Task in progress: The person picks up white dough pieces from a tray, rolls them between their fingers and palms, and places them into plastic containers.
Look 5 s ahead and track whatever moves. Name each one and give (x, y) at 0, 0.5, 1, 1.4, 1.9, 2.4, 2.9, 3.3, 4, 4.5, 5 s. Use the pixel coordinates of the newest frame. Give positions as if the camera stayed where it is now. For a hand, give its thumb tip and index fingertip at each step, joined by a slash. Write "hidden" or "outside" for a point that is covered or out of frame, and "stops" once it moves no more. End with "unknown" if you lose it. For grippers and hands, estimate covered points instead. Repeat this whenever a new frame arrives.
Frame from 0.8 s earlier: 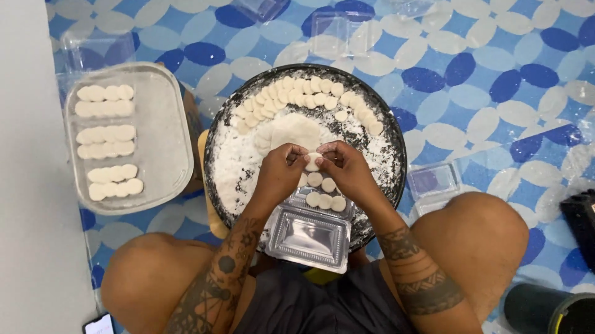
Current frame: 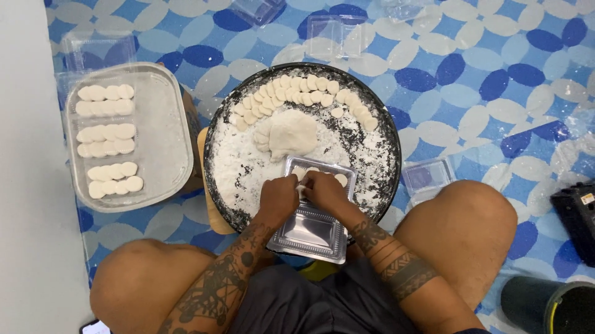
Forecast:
clear clamshell container with dough discs: (313, 208) (313, 203) (314, 204) (314, 205) (313, 204) (314, 204) (301, 208) (297, 208) (291, 206) (258, 205) (224, 226)
stack of empty clear clamshell containers: hidden hidden hidden hidden hidden hidden (319, 201) (316, 207) (308, 215) stops
left hand: (295, 192)/(295, 188) (290, 186)/(289, 174) (285, 182)/(283, 169) (289, 181)/(284, 169) (293, 183)/(287, 181) (292, 188)/(288, 181) (284, 201)/(275, 184) (277, 199)/(274, 184) (261, 203)/(258, 183) (195, 175)/(243, 170) (169, 192)/(223, 188)
right hand: (302, 193)/(302, 186) (323, 172)/(324, 160) (347, 172)/(345, 164) (346, 174)/(344, 167) (344, 175)/(346, 168) (339, 177)/(345, 165) (347, 184)/(359, 171) (337, 184)/(334, 191) (327, 184)/(326, 169) (294, 166)/(288, 155) (237, 168)/(232, 161)

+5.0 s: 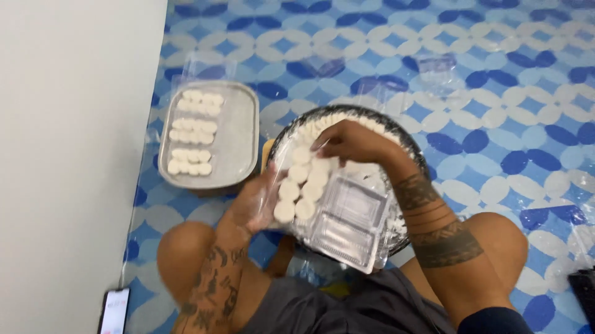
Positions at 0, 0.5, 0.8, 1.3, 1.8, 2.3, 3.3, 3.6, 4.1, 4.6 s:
clear clamshell container with dough discs: (311, 186) (316, 177) (307, 143) (278, 150) (263, 131) (254, 116) stops
left hand: (278, 153)/(310, 164) (299, 162)/(312, 150) (282, 127)/(292, 121) (255, 155)/(260, 146) (247, 144)/(240, 140) (251, 130)/(230, 137) (259, 127)/(235, 130) (301, 134)/(288, 127) (339, 165)/(336, 152) (335, 166)/(330, 156)
right hand: (319, 155)/(314, 150) (330, 119)/(334, 102) (348, 118)/(347, 125) (309, 133)/(304, 122) (286, 121)/(284, 111) (272, 115)/(285, 108) (338, 160)/(339, 149) (395, 186)/(398, 178) (398, 175)/(399, 167) (402, 170)/(402, 162)

